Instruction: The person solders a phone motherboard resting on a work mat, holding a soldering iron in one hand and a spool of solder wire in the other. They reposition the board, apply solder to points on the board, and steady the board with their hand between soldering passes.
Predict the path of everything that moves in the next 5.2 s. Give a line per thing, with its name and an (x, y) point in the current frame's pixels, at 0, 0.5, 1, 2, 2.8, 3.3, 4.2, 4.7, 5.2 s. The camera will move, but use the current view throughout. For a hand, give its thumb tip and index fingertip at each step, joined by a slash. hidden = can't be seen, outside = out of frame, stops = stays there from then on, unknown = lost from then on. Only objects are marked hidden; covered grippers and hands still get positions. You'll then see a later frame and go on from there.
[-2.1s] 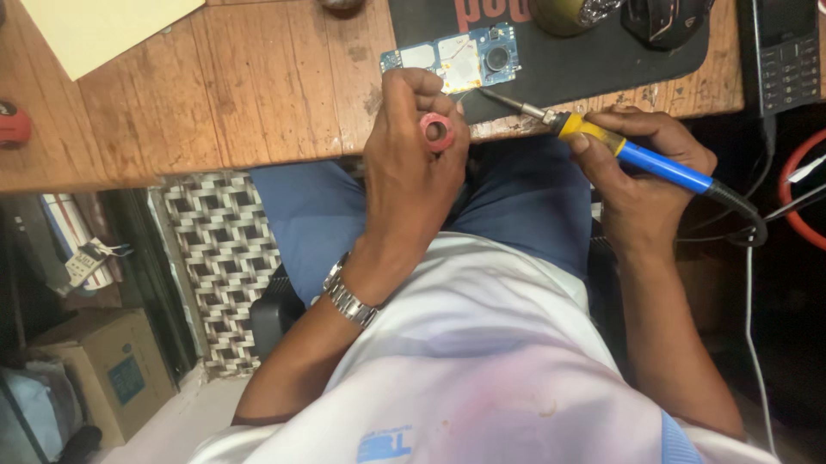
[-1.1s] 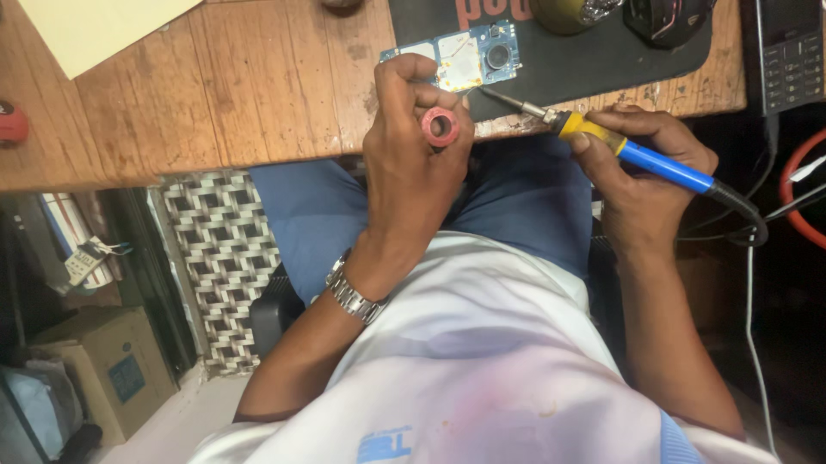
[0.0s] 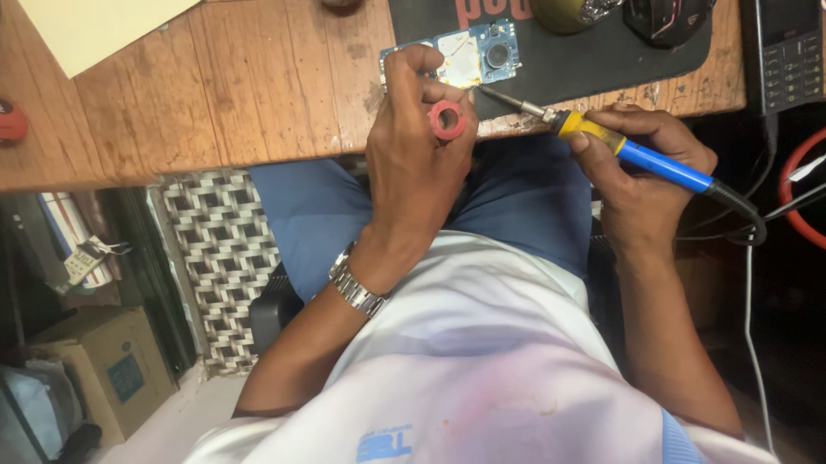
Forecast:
blue and yellow soldering iron: (621, 147) (621, 147) (620, 147) (625, 145) (634, 139) (642, 124) stops
red solder wire spool: (447, 120) (449, 117) (387, 117) hidden hidden hidden hidden hidden hidden
left hand: (463, 96)/(431, 58) (466, 96)/(435, 59) (441, 110)/(396, 33) (437, 108)/(422, 51) (438, 104)/(423, 45) (434, 105)/(419, 47) (418, 99)/(427, 39) stops
right hand: (575, 135)/(597, 125) (578, 136)/(599, 124) (579, 140)/(600, 125) (581, 131)/(600, 117) (591, 121)/(607, 117) (601, 109)/(620, 102) stops

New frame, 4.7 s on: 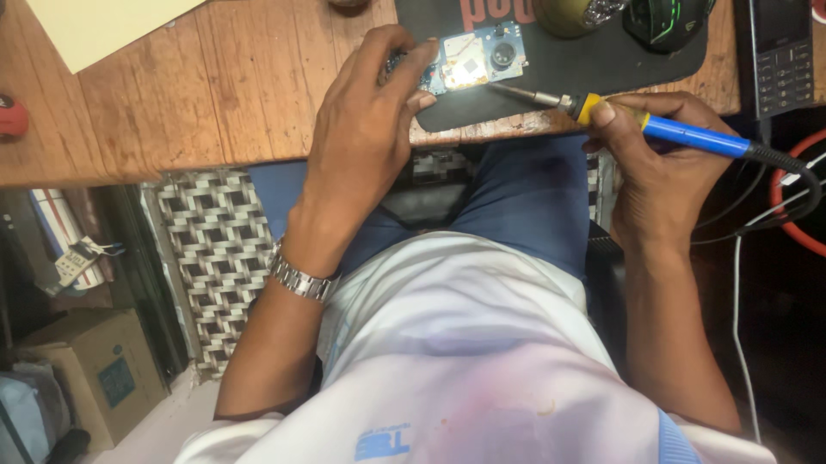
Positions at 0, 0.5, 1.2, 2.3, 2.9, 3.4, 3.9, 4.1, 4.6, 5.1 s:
blue and yellow soldering iron: (645, 124) (644, 126) (634, 135) (591, 182) (629, 176) (624, 161) stops
blue phone motherboard: (460, 62) (459, 64) (458, 64) (458, 66) (468, 75) (462, 82) stops
left hand: (426, 100)/(432, 42) (425, 99)/(430, 45) (425, 99)/(430, 41) (434, 101)/(431, 45) (474, 59)/(497, 22) (500, 78)/(519, 50) (495, 78)/(511, 53) (495, 75)/(507, 52) (498, 77)/(510, 52) (495, 71)/(507, 48)
right hand: (604, 107)/(626, 105) (605, 108)/(622, 107) (594, 119)/(613, 112) (551, 160)/(578, 143) (587, 161)/(615, 145) (586, 140)/(604, 138) (581, 136)/(600, 121) (587, 147)/(604, 136) (587, 148)/(604, 137) (580, 142)/(596, 138)

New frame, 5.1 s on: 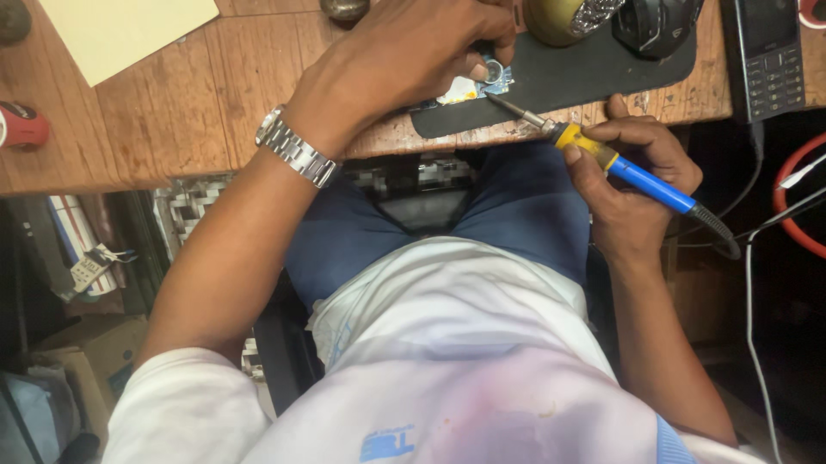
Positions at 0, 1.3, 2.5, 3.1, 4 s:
right hand: (573, 146)/(588, 142) (577, 151)/(595, 140) (581, 140)/(602, 128) (570, 142)/(586, 136) (572, 144)/(588, 138)

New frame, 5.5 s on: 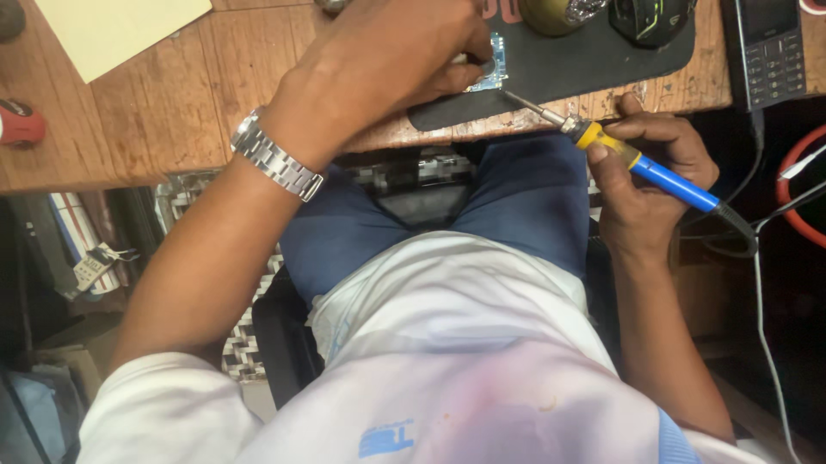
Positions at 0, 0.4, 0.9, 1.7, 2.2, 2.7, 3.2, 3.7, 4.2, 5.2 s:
blue and yellow soldering iron: (636, 162) (633, 164) (649, 180) outside outside outside outside outside outside outside
red solder wire spool: hidden hidden hidden (303, 80) (332, 77) (321, 75) stops
blue phone motherboard: (480, 75) (479, 77) (440, 87) (440, 87) (440, 87) (440, 87) (404, 78) (421, 77) (453, 73) (518, 66)
left hand: (471, 78)/(469, 64) (464, 60)/(445, 53) (457, 38)/(471, 14) (327, 65)/(311, 51) (343, 65)/(339, 25) (480, 100)/(482, 55) (464, 78)/(468, 64) (480, 81)/(473, 61) (467, 73)/(467, 60) (468, 68)/(468, 46)
right hand: (594, 144)/(612, 139) (596, 145)/(614, 136) (607, 156)/(630, 150) outside outside outside outside outside/(819, 178) outside/(819, 177) outside/(820, 188)

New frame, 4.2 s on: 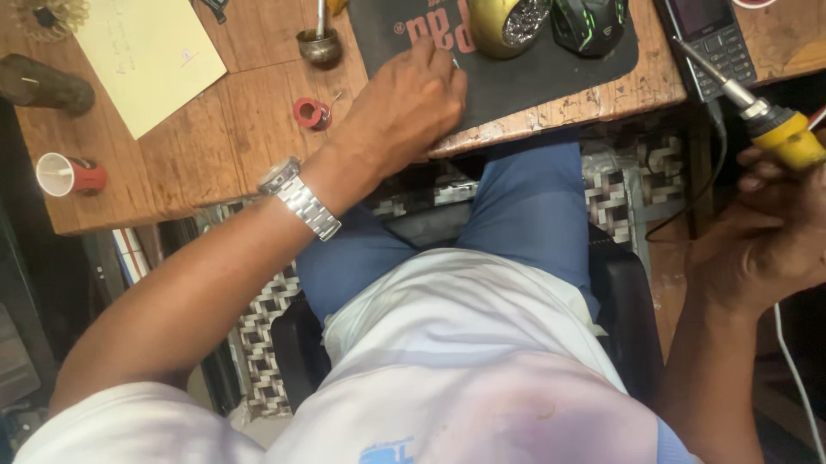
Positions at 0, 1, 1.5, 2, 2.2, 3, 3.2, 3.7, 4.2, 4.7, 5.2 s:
blue and yellow soldering iron: (812, 160) (813, 167) (795, 179) (761, 165) (759, 158) (780, 158) (785, 165) (761, 159) (750, 148) (748, 148) (737, 153)
blue phone motherboard: (401, 96) (453, 84) (450, 80) (411, 85) (407, 80) (409, 74) (414, 83) (417, 88) (414, 92) (426, 90) (413, 84)
left hand: (435, 98)/(433, 87) (434, 93)/(431, 75) (439, 95)/(433, 73) (435, 76)/(442, 61) (435, 68)/(440, 55) (431, 62)/(439, 53) (436, 76)/(442, 58) (414, 92)/(413, 62) (450, 111)/(444, 94) (450, 128)/(460, 105) (405, 119)/(426, 109)
right hand: (816, 182)/(780, 155) (800, 186)/(780, 166) (781, 183)/(771, 166) (754, 159)/(753, 148) (750, 158)/(749, 148) (772, 161)/(769, 150) (779, 164)/(772, 156) (754, 168)/(751, 156) (739, 152)/(739, 139) (740, 153)/(740, 140) (732, 151)/(737, 140)

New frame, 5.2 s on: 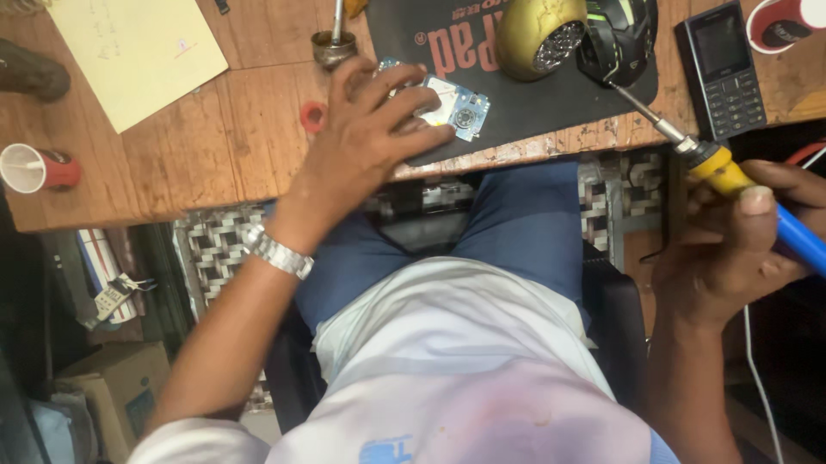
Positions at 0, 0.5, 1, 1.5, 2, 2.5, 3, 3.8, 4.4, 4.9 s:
blue and yellow soldering iron: (754, 200) (732, 195) (691, 186) (641, 173) (604, 161) (585, 150) (575, 129) (559, 133) (547, 123) (548, 121)
red solder wire spool: (312, 116) (312, 116) (312, 116) (312, 116) (300, 118) (358, 137) (368, 130) (371, 131) (378, 129) (379, 126)
blue phone motherboard: (434, 101) (432, 81) stops
left hand: (422, 135)/(446, 128) (400, 79)/(408, 31) (456, 143)/(432, 25) (338, 96)/(281, 37) (329, 116)/(314, 95) (391, 139)/(372, 106) (399, 126)/(366, 86) (400, 124)/(352, 92) stops
right hand: (751, 198)/(752, 186) (723, 194)/(731, 184) (682, 179)/(703, 177) (606, 158)/(627, 150) (562, 160)/(582, 142) (545, 150)/(567, 131) (540, 116)/(557, 112) (513, 123)/(542, 109) (502, 113)/(527, 104) (502, 115)/(532, 105)

